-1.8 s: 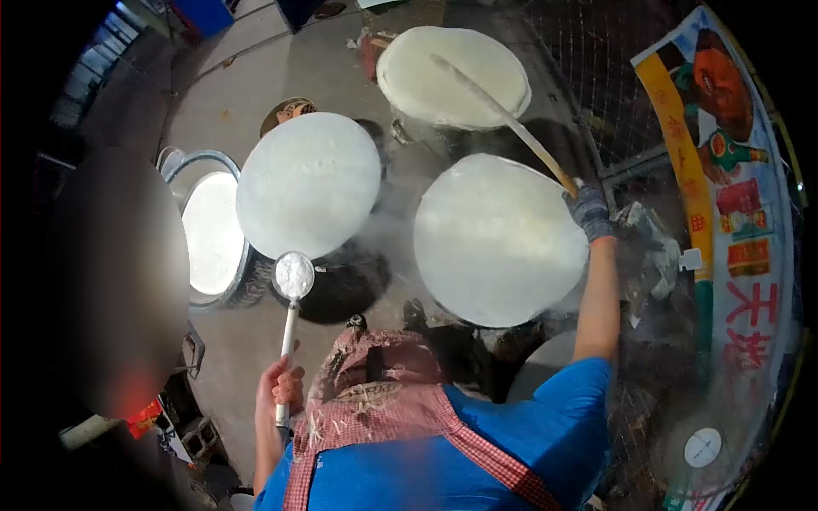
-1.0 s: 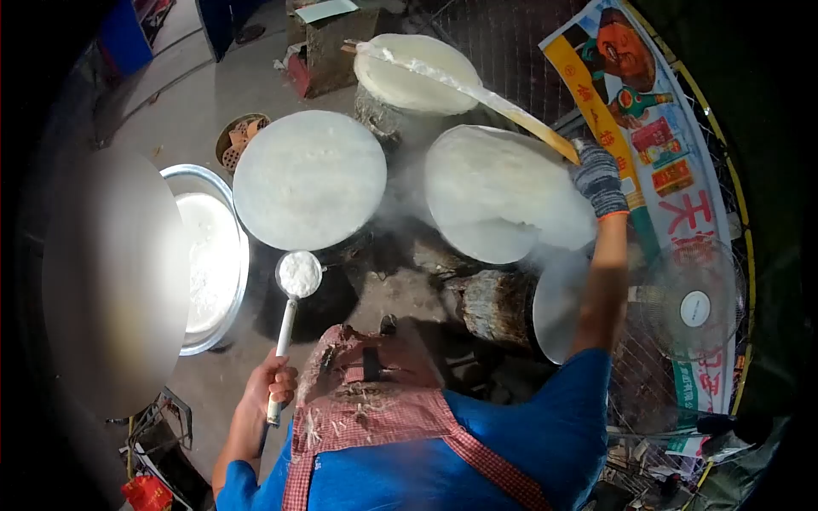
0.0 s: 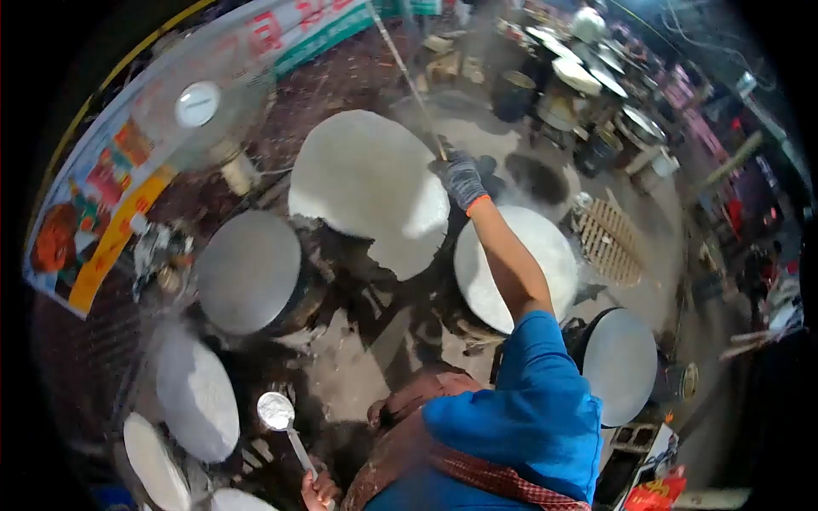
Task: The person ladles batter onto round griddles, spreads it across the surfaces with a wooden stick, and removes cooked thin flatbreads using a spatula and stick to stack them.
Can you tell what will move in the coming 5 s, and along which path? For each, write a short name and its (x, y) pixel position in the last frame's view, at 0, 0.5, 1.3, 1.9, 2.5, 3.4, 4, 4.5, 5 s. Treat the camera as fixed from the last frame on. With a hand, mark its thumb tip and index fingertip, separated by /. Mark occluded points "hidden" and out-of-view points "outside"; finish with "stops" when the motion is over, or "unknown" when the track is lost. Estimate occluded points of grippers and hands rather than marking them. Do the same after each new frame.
metal ladle with white handle: (290, 433) (336, 313) (294, 379) outside outside outside outside stops
long flat wooden stick: (408, 77) (580, 127) (414, 146) (226, 396) outside stops
large thin flatbread: (368, 185) (511, 135) hidden hidden hidden hidden hidden hidden hidden
metal spatula with wooden handle: hidden hidden hidden hidden hidden (178, 257) (166, 244) (193, 325) (195, 343)
left hand: (308, 469)/(316, 473) (342, 354)/(357, 335) (318, 415)/(321, 397) outside outside outside (338, 500)/(338, 506) (306, 477)/(303, 480) (303, 471)/(302, 475)
right hand: (431, 164)/(434, 161) (544, 153)/(543, 160) (427, 181)/(425, 179) (284, 407)/(285, 396) outside (195, 271)/(199, 267) (183, 246)/(185, 246) (201, 296)/(193, 301) (189, 307)/(185, 316)

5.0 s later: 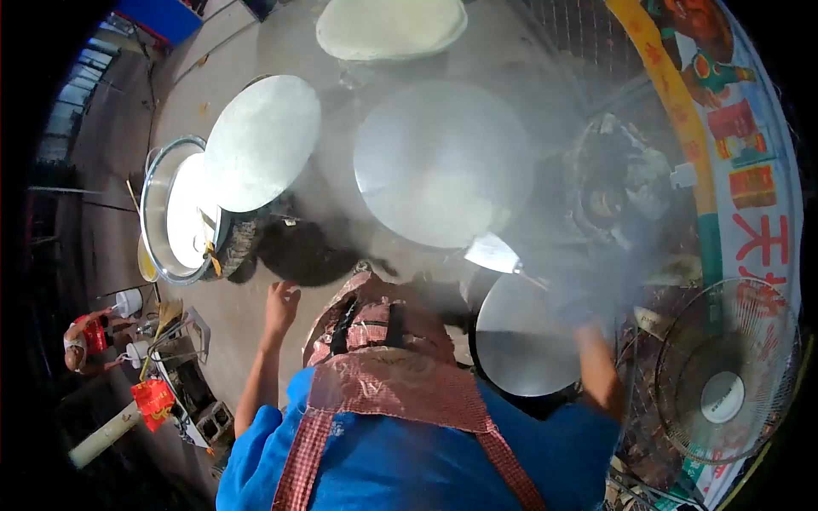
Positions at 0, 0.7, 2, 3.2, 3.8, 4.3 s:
torn flatbread scrap: (444, 207) (444, 207) (444, 207) (433, 208) (421, 218) (408, 218)
metal spatula with wooden handle: (502, 259) (463, 264) (498, 271) (509, 251) (466, 248) (464, 263)
left hand: (297, 292)/(294, 283) (305, 273)/(304, 264) (385, 192)/(391, 183) (452, 186)/(455, 183) (412, 204)/(414, 201) (392, 200)/(397, 198)
right hand: (551, 276)/(544, 262) (500, 302)/(497, 280) (502, 315)/(515, 300) (524, 286)/(528, 267) (502, 284)/(499, 263) (488, 294)/(482, 270)

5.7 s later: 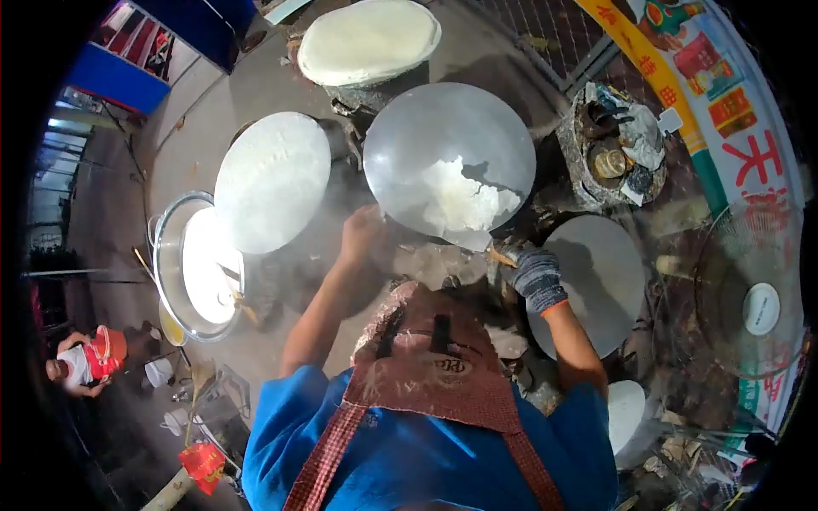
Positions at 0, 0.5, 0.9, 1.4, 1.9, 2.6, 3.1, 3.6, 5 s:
torn flatbread scrap: (454, 202) (454, 202) (454, 202) (450, 194) (434, 191) (430, 188) (424, 183) (421, 185) (291, 151)
metal spatula with wooden handle: (481, 244) (497, 240) (492, 233) (505, 235) (485, 250) (485, 251) (465, 243) (457, 237) (404, 220)
left hand: (386, 216)/(386, 207) (393, 241)/(396, 227) (452, 237)/(444, 208) (457, 225)/(456, 218) (439, 226)/(438, 217) (423, 214)/(420, 211) (407, 205)/(407, 201) (407, 196)/(401, 186) (278, 183)/(270, 170)
right hand: (510, 271)/(503, 247) (515, 264)/(512, 237) (508, 259)/(508, 230) (533, 269)/(527, 245) (512, 274)/(505, 252) (500, 275)/(498, 250) (490, 270)/(485, 249) (480, 265)/(479, 243) (437, 246)/(432, 229)

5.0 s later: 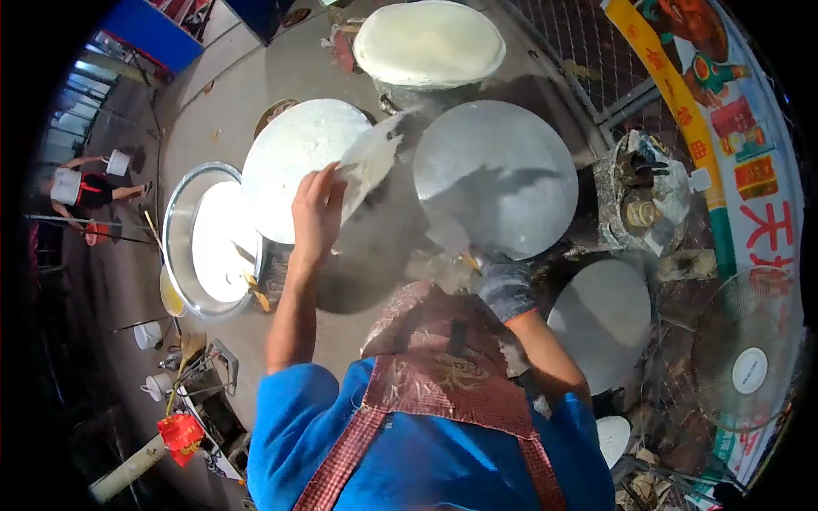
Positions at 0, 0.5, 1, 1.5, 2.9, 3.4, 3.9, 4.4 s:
torn flatbread scrap: (368, 158) (349, 261) (339, 266) (329, 270) (380, 242) (375, 268) (449, 282) (457, 305)
metal spatula with wooden handle: (456, 244) (462, 257) (439, 238) (444, 252) (491, 287) (563, 228) (673, 238) (674, 217)
left hand: (339, 186)/(334, 171) (325, 280)/(323, 273) (323, 291)/(318, 285) (307, 289)/(303, 285) (331, 261)/(333, 253) (336, 281)/(336, 272) (413, 294)/(411, 291) (419, 325)/(417, 324)
right hand: (485, 276)/(482, 258) (485, 285)/(488, 275) (476, 281)/(477, 266) (464, 284)/(467, 264) (486, 315)/(500, 311) (559, 252)/(566, 251) (660, 254)/(663, 260) (648, 214)/(660, 201)

